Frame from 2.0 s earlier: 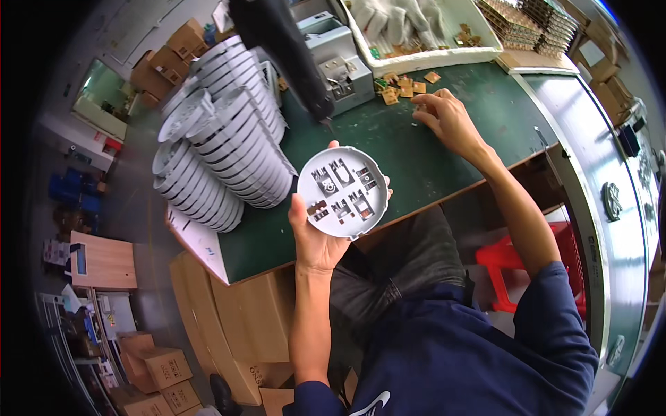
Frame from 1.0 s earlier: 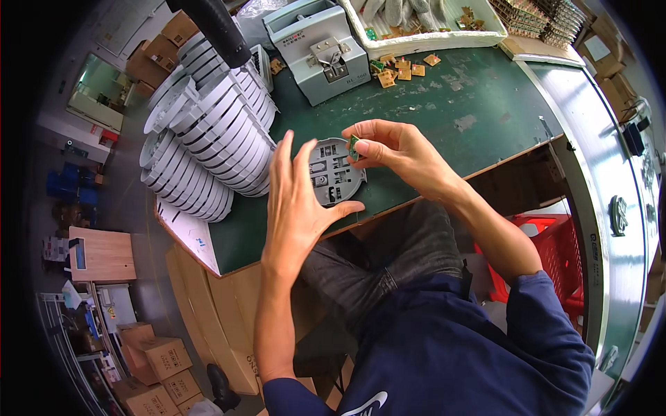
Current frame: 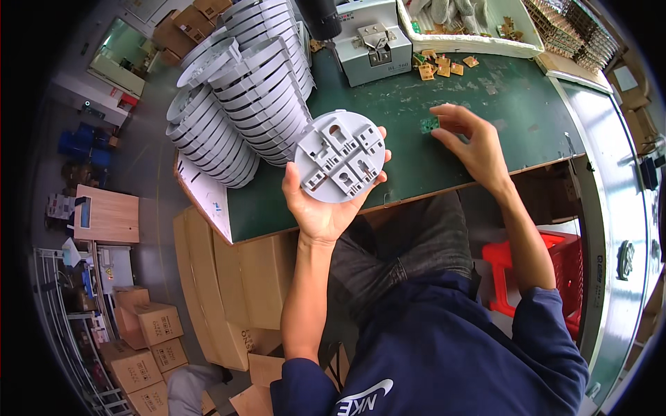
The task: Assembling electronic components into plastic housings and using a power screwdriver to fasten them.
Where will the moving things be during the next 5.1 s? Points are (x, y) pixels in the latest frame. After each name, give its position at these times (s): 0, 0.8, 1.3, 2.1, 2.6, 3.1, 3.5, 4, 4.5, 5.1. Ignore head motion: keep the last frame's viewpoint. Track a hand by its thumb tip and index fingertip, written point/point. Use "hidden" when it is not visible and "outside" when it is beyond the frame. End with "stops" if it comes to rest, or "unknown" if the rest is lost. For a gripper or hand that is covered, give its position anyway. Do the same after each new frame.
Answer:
round gray plastic housing: (339, 156) (378, 152) (369, 148) (369, 148) (369, 148) (369, 148) (380, 153) stops
black electric screwdriver: (318, 12) (318, 12) (318, 12) (318, 12) (318, 12) (318, 12) (318, 12) (318, 12) (318, 12) outside
small green and tan circuit board: (430, 124) (425, 120) (412, 143) (414, 149) (410, 151) (408, 154) (376, 124) (372, 131) stops
left hand: (278, 165)/(344, 118) (408, 178)/(365, 116) (402, 154)/(398, 139) (401, 165)/(397, 152) (395, 164)/(391, 151) (397, 169)/(392, 154) (408, 179)/(352, 128) (403, 177)/(357, 134) stops
right hand: (436, 133)/(434, 114) (433, 133)/(419, 119) (419, 155)/(404, 132) (415, 167)/(400, 130) (409, 168)/(398, 133) (406, 167)/(398, 131) (380, 132)/(371, 113) (380, 134)/(368, 117) (367, 35)/(366, 15) outside

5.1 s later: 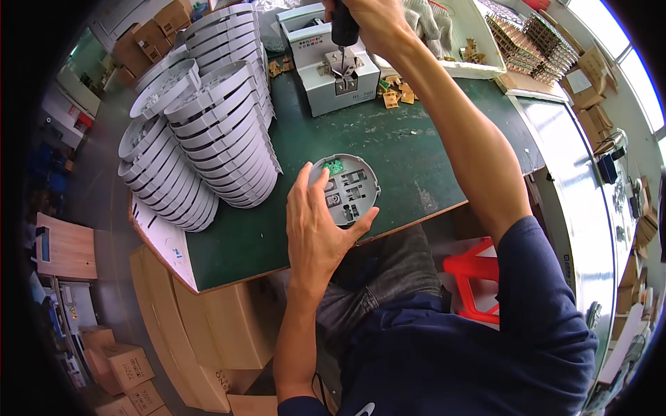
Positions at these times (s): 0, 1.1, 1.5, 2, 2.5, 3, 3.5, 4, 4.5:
round gray plastic housing: (344, 189) (345, 188) (345, 188) (343, 187) (336, 188) (550, 123) (569, 152) (598, 217) (598, 217)
round gray plastic housing: (164, 88) (164, 88) (164, 88) (164, 88) (167, 87) (164, 86) (271, 163) (348, 176) (329, 181)
black electric screwdriver: (346, 19) (334, 90) (318, 87) (307, 60) outside stops
left hand: (374, 209)/(324, 172) (373, 207)/(325, 168) (374, 208)/(326, 169) (371, 205)/(322, 166) (172, 75)/(142, 97) (187, 84)/(156, 72) (314, 198)/(247, 102) (373, 201)/(333, 145) (306, 185)/(333, 145)
right hand: outside (285, 79)/(292, 76) (275, 95)/(292, 88) (269, 101)/(268, 72) (345, 198)/(350, 130) (553, 139)/(554, 126) (540, 151)/(543, 129) (381, 107)/(387, 89) (417, 135)/(420, 123)

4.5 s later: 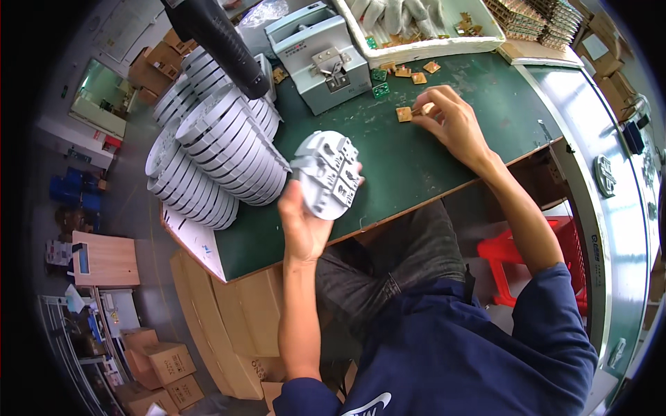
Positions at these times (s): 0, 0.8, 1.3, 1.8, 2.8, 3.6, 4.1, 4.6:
round gray plastic housing: (326, 174) (337, 182) (343, 174) (343, 174) (343, 174) (350, 178) stops
small green and tan circuit board: (427, 108) (416, 128) (392, 146) (376, 165) (387, 166) (337, 155) stops
left hand: (299, 181)/(331, 140) (301, 182)/(343, 152) (393, 170)/(366, 143) (374, 179)/(370, 150) (381, 188)/(374, 176) (379, 196)/(314, 154) (376, 194)/(322, 157) (381, 194)/(330, 164)
right hand: (419, 119)/(420, 106) (413, 131)/(412, 118) (400, 148)/(396, 136) (382, 166)/(371, 154) (394, 172)/(373, 154) (349, 158)/(331, 145) (353, 158)/(334, 148) (368, 155)/(342, 152)

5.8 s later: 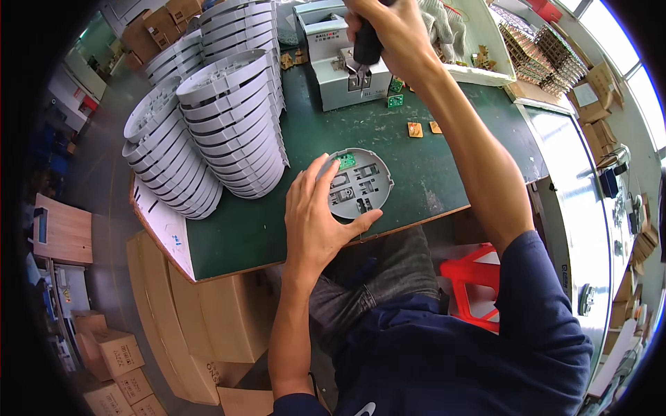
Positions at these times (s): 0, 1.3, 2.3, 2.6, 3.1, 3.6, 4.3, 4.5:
round gray plastic housing: (356, 183) (355, 185) (585, 160) (579, 212) (593, 299) stops
round gray plastic housing: (223, 76) (223, 76) (223, 76) (223, 76) (221, 74) (186, 132) (319, 193) (318, 196)
black electric screwdriver: (369, 31) (336, 74) (265, 25) stops
small green and tan circuit board: (415, 130) (415, 130) (415, 130) (415, 130) (415, 130) (421, 129) (430, 129) (428, 135)
left hand: (377, 213)/(334, 164) (376, 212)/(334, 163) (354, 243)/(343, 241) (331, 273)/(324, 270) (244, 85)/(204, 57) (126, 178)/(196, 73) (258, 183)/(332, 166) (257, 187)/(327, 169)
right hand: outside/(355, 0) (288, 99)/(288, 73) (581, 160)/(590, 145) (581, 210)/(585, 197) (468, 153)/(461, 127) (412, 138)/(414, 122) (430, 134)/(416, 124) (426, 134)/(414, 123)

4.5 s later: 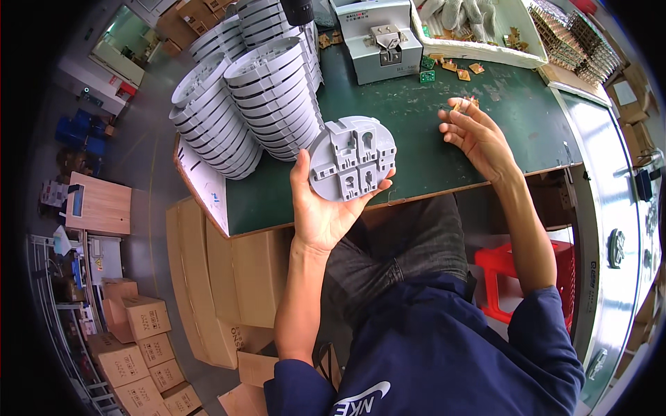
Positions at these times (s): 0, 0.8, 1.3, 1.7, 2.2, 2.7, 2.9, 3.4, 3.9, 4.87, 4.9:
round gray plastic housing: (351, 158) (253, 357) hidden hidden hidden hidden hidden hidden hidden hidden hidden
round gray plastic housing: (262, 61) (262, 61) (262, 61) (262, 57) (253, 23) (322, 164) (328, 165) (365, 144) (377, 133) stops
small green and tan circuit board: (458, 108) hidden hidden hidden (437, 122) (436, 121) (435, 122) (437, 121) (438, 133) (426, 154) (425, 155)
left hand: (293, 145)/(359, 133) (253, 382)/(239, 355) (227, 361)/(222, 340) (266, 64)/(228, 43) (260, 42)/(242, 27) (252, 148)/(337, 126) (264, 150)/(345, 131) (382, 154)/(362, 123) (427, 153)/(407, 126) (411, 170)/(411, 158) (411, 171)/(411, 159)
right hand: (456, 108)/(445, 98) (455, 103)/(446, 92) (449, 116)/(439, 109) (453, 119)/(436, 107) (438, 135)/(431, 112) (435, 134)/(431, 113) (434, 135)/(431, 113) (436, 135)/(431, 114) (434, 152)/(428, 126) (429, 167)/(412, 140) (429, 169)/(412, 141)

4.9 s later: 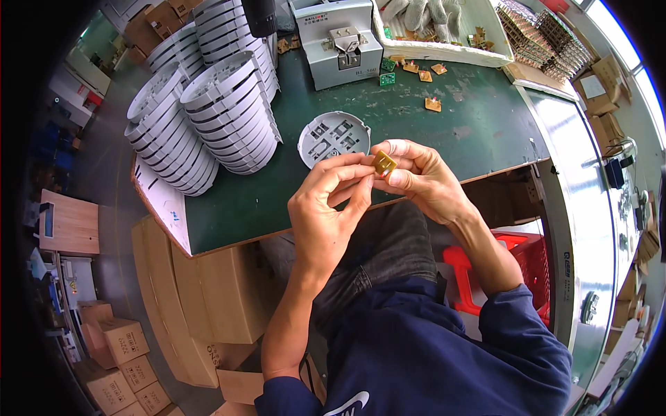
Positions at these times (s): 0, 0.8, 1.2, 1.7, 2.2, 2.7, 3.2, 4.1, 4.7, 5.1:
round gray plastic housing: (334, 142) (337, 146) (338, 147) (336, 148) (335, 148) (337, 147) (336, 148) (336, 148) (519, 105) hidden
black electric screwdriver: (259, 16) (259, 16) (259, 16) (262, 5) outside (346, 34) (323, 48) (302, 25) outside outside
small green and tan circuit board: (384, 163) (322, 122) (324, 127) (325, 128) (325, 127) (326, 127) (326, 128) (326, 128) hidden hidden
left hand: (370, 180)/(370, 167) (367, 165)/(307, 125) (363, 169)/(310, 128) (359, 173)/(316, 132) stops
right hand: (389, 176)/(371, 148) (333, 128)/(316, 114) (345, 130)/(329, 115) outside outside outside (287, 25)/(297, 24) (260, 35)/(274, 27) (521, 109)/(527, 85) (574, 178)/(586, 163)

